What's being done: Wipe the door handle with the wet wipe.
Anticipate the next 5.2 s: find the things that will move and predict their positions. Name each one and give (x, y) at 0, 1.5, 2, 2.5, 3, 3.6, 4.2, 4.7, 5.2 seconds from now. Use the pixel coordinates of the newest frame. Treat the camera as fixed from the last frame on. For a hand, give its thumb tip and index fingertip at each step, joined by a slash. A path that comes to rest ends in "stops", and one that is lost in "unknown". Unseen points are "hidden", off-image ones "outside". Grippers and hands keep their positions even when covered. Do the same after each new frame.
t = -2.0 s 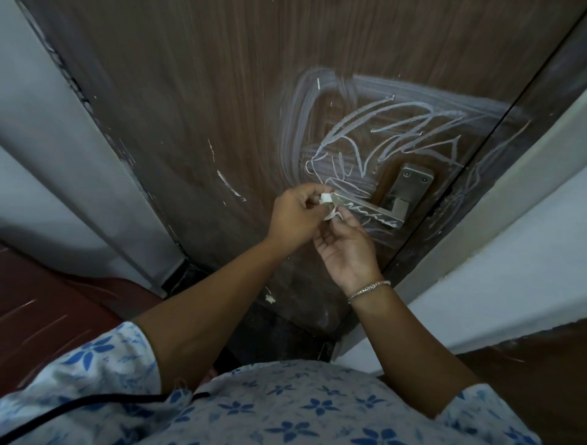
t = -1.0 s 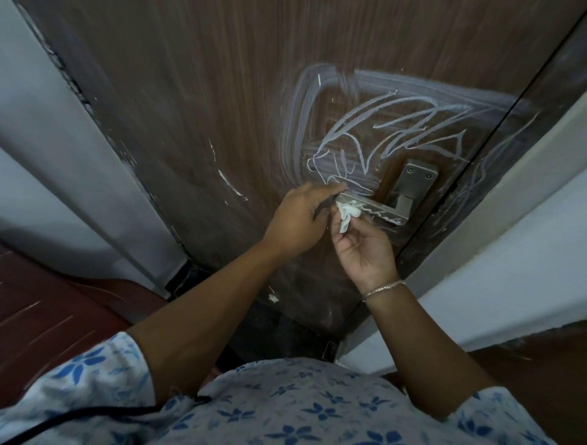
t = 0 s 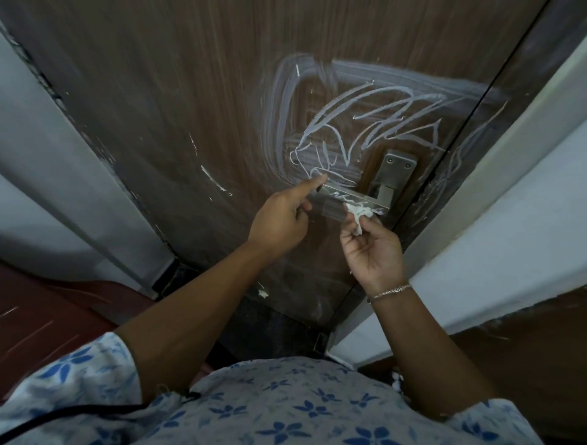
white wet wipe: (359, 214) (311, 196) (320, 196) (322, 197) (332, 193) (335, 204) (340, 198) (344, 205) (357, 209)
left hand: (299, 211)/(321, 170) (302, 218)/(314, 180) (309, 220)/(317, 175) (308, 219)/(316, 171) (308, 216)/(319, 169) (316, 222)/(328, 172) (322, 224)/(331, 173) stops
right hand: (354, 217)/(355, 206) (305, 205)/(303, 188) (331, 200)/(333, 198) (331, 203)/(333, 199) (339, 196)/(340, 195) (345, 204)/(346, 206) (350, 196)/(349, 197) (355, 205)/(353, 210) (367, 209)/(367, 208)

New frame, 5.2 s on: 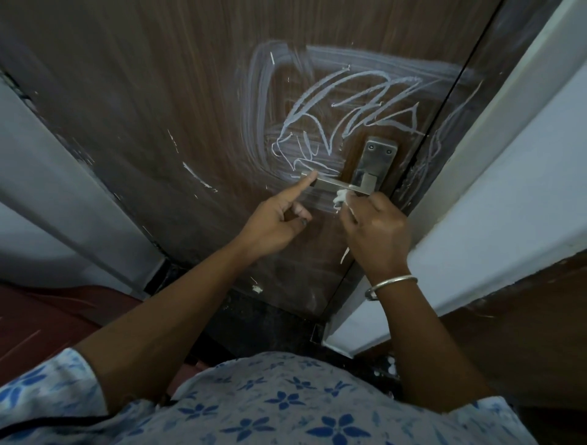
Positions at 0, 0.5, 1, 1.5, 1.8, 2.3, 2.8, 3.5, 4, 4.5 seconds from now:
white wet wipe: (341, 198) (343, 199) (359, 202) (370, 198) (376, 187) (371, 194) (354, 210) (351, 177) (323, 172) (294, 173)
left hand: (306, 218)/(311, 165) (310, 217)/(316, 164) (315, 218)/(320, 165) (315, 225)/(322, 165) (312, 222)/(321, 166) (305, 214)/(305, 153) (312, 213)/(314, 151) (300, 213)/(289, 156) (298, 216)/(283, 167) (298, 215)/(280, 164)
right hand: (350, 197)/(351, 197) (354, 199)/(353, 199) (370, 200)/(366, 204) (378, 201)/(377, 203) (380, 190)/(384, 178) (372, 200)/(380, 209) (354, 202)/(345, 212) (364, 179)/(357, 160) (338, 185)/(333, 169) (293, 171)/(292, 166)

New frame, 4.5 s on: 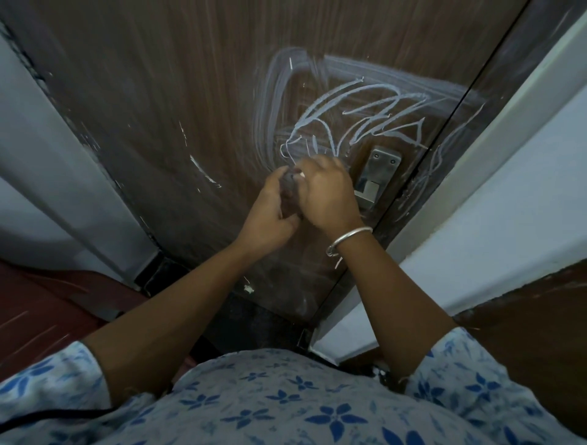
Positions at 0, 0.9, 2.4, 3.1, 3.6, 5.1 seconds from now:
white wet wipe: (301, 174) (355, 209) hidden hidden hidden hidden
left hand: (301, 215)/(288, 164) (314, 220)/(313, 162) (302, 225)/(307, 177) (289, 216)/(304, 186) (292, 205)/(303, 176) (299, 205)/(305, 181)
right hand: (300, 172)/(299, 168) (353, 210)/(361, 193) (350, 181)/(350, 178) (318, 177)/(315, 163) (350, 191)/(347, 196) (344, 172)/(334, 172)

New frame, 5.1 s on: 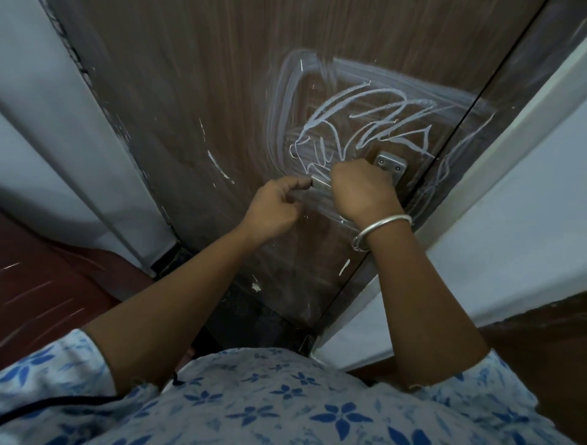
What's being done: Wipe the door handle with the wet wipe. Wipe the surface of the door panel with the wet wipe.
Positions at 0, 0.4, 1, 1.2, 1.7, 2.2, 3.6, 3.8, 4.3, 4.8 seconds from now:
white wet wipe: hidden (318, 169) (282, 54) (282, 51) (305, 29) (329, 16) (411, 82) (382, 78) (400, 77) (449, 87)
left hand: (301, 205)/(309, 182) (294, 204)/(309, 182) (272, 120)/(260, 57) (265, 115)/(257, 47) (269, 95)/(268, 30) (281, 94)/(270, 35) (336, 140)/(334, 59) (336, 131)/(338, 60) (339, 137)/(342, 61) (346, 144)/(362, 67)
right hand: (348, 175)/(339, 175) (335, 174)/(321, 160) (275, 99)/(274, 64) (272, 111)/(268, 63) (284, 92)/(295, 35) (297, 90)/(318, 23) (339, 142)/(392, 83) (322, 151)/(363, 81) (339, 144)/(381, 80) (365, 144)/(430, 85)

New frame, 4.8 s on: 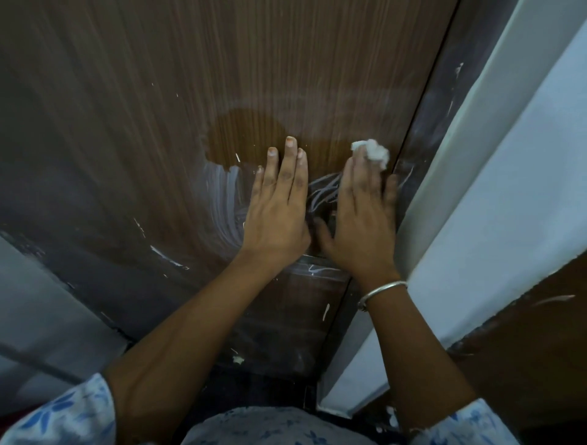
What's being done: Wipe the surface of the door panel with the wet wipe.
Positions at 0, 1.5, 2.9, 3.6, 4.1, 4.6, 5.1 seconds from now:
white wet wipe: (371, 152) (387, 182) (308, 177) (225, 164) (224, 171) (251, 177) (272, 182)
left hand: (299, 214)/(295, 150) (316, 227)/(310, 176) (268, 231)/(257, 174) (230, 237)/(207, 177) (215, 242)/(191, 186) (210, 226)/(195, 179) (226, 231)/(217, 181)
right hand: (316, 209)/(356, 154) (330, 231)/(369, 182) (307, 189)/(304, 182) (227, 183)/(218, 174) (214, 192)/(212, 170) (229, 233)/(237, 185) (238, 240)/(255, 187)

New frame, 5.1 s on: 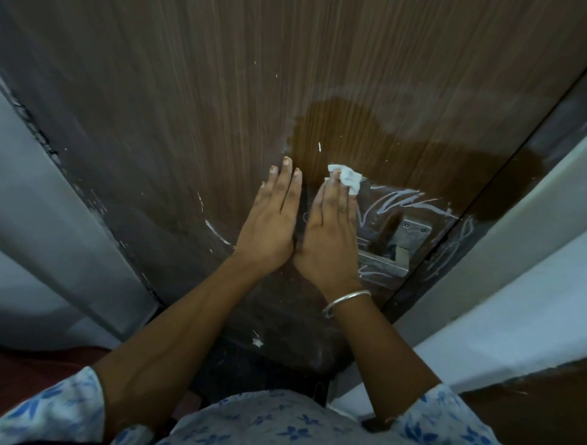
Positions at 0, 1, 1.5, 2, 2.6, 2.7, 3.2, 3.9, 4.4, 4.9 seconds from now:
white wet wipe: (346, 177) (412, 193) (465, 210) (417, 197) (328, 172) (326, 172) (400, 202) (477, 217) (475, 219) (457, 234)
left hand: (290, 219)/(292, 168) (336, 230)/(346, 179) (351, 230)/(367, 186) (344, 231)/(354, 184) (315, 223)/(304, 175) (316, 225)/(303, 176) (329, 240)/(335, 186) (378, 272)/(385, 254) (388, 265)/(386, 254) (385, 264)/(382, 256)
right hand: (299, 230)/(327, 180) (343, 239)/(390, 190) (381, 237)/(439, 205) (364, 243)/(400, 201) (311, 223)/(310, 177) (309, 221)/(307, 178) (402, 223)/(397, 210) (416, 247)/(474, 217) (437, 252)/(471, 221) (417, 267)/(451, 240)

